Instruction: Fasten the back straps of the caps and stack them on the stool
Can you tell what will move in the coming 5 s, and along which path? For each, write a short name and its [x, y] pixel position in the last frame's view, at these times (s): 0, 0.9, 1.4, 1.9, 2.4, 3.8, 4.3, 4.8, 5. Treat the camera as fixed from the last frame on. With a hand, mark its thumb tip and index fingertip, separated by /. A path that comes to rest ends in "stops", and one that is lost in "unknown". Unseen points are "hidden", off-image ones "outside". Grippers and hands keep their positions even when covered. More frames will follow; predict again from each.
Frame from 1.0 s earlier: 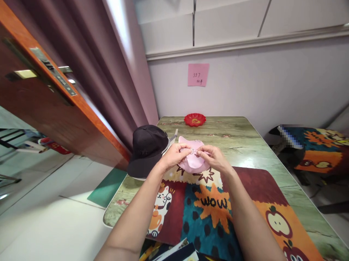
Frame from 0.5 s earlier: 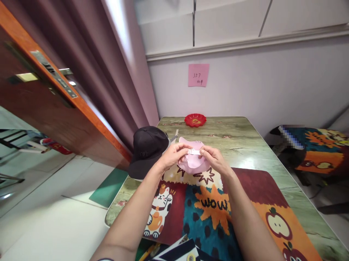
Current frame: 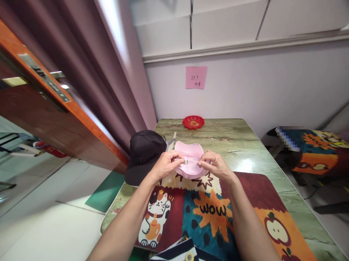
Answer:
pink baseball cap: [190, 160] [194, 163] [194, 170] [187, 158] [245, 123] [247, 154] stops
left hand: [185, 160]/[183, 164] [177, 160]/[182, 156] [159, 146]/[179, 143] [164, 142]/[175, 140] [193, 179]/[193, 178] [190, 186]/[193, 184] [148, 151]/[126, 132] [146, 150]/[136, 139] [142, 151]/[128, 137]
right hand: [197, 163]/[201, 169] [210, 161]/[204, 159] [208, 150]/[204, 148] [214, 176]/[209, 172] [258, 146]/[264, 144] [269, 175]/[278, 177] unknown

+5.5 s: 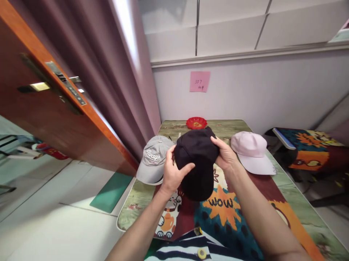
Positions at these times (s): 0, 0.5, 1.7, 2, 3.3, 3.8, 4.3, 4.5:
black baseball cap: [197, 160] [205, 165] [200, 157] [198, 159] [201, 158] [197, 157] stops
left hand: [193, 164]/[178, 147] [188, 152]/[192, 159] [196, 152]/[198, 152] [199, 153]/[198, 153] [198, 152]/[197, 147] [198, 154]/[195, 148] [198, 157]/[196, 150] [198, 157]/[197, 151]
right hand: [209, 138]/[206, 136] [215, 141]/[208, 135] [209, 146]/[209, 150] [199, 150]/[200, 155] [206, 147]/[205, 153] [199, 148]/[201, 156] [199, 152]/[202, 159] [197, 151]/[201, 159]

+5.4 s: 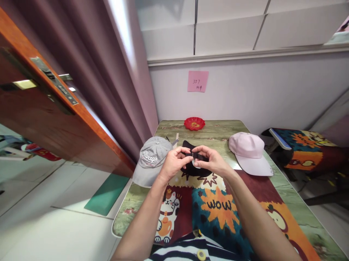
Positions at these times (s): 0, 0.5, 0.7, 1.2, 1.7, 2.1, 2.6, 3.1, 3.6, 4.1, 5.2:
left hand: [194, 158]/[190, 154] [190, 156]/[185, 158] [186, 155]/[181, 157] [192, 156]/[190, 157] [192, 157]/[190, 156] [193, 158]/[190, 155] [191, 158]/[190, 161] [192, 160]/[194, 152] [190, 159]/[193, 152] stops
right hand: [194, 164]/[192, 153] [191, 161]/[190, 154] [193, 161]/[191, 155] [199, 163]/[196, 150] [201, 158]/[199, 159] [194, 161]/[191, 156] [193, 159]/[190, 157] [196, 153]/[199, 156] [196, 150]/[199, 152] [195, 149]/[197, 153] [190, 155]/[195, 158]

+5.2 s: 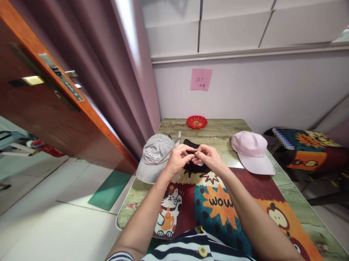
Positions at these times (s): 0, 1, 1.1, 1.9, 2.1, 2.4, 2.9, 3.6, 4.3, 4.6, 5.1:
left hand: [194, 155]/[195, 152] [193, 155]/[193, 156] [194, 155]/[194, 156] [196, 155]/[194, 156] [195, 154]/[193, 156] [197, 156]/[195, 158] [197, 156]/[194, 156] [198, 156]/[197, 155] [195, 158]/[195, 158] [191, 156]/[190, 155] [183, 155]/[184, 153]
right hand: [193, 152]/[198, 155] [193, 153]/[199, 156] [193, 153]/[200, 156] [194, 153]/[198, 151] [193, 153]/[197, 154] [194, 153]/[198, 154] [195, 152]/[198, 152] [198, 152]/[202, 153] [198, 158]/[194, 152] stops

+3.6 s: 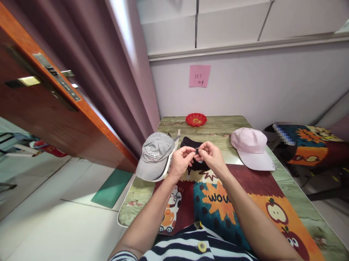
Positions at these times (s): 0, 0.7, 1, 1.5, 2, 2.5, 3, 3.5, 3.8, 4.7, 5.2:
black baseball cap: [195, 156] [194, 157] [193, 157] [193, 155] [195, 156] [195, 156] [195, 156] [195, 160] [203, 173] [189, 175] [253, 111]
left hand: [196, 153]/[195, 152] [193, 155]/[193, 155] [189, 153]/[188, 153] [182, 152]/[182, 151] [194, 151]/[194, 153] [193, 152]/[191, 154] [186, 157]/[189, 150] [179, 153]/[182, 151] [177, 143]/[181, 140] [167, 154]/[180, 149] [200, 177]/[199, 176]
right hand: [196, 149]/[200, 150] [196, 156]/[192, 150] [195, 154]/[193, 148] [196, 154]/[194, 149] [198, 154]/[198, 155] [199, 154]/[200, 157] [215, 159]/[212, 145] [211, 156]/[211, 155] [220, 142]/[217, 141] [211, 178]/[199, 179] [262, 136]/[262, 129]

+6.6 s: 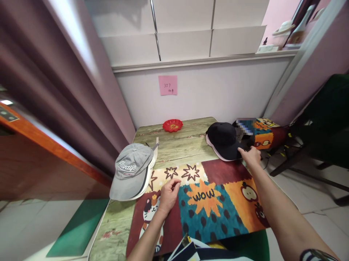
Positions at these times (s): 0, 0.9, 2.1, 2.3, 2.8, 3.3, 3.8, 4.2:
gray cap with white lettering: [131, 170] [131, 170] [145, 159] [164, 164] [186, 172] [181, 157] [180, 169] [180, 171]
left hand: [180, 183]/[181, 184] [172, 185]/[173, 181] [130, 149]/[133, 150] [150, 158]/[151, 159] [163, 168]/[176, 188] [169, 158]/[166, 153] [169, 157]/[168, 157] [170, 157]/[167, 157]

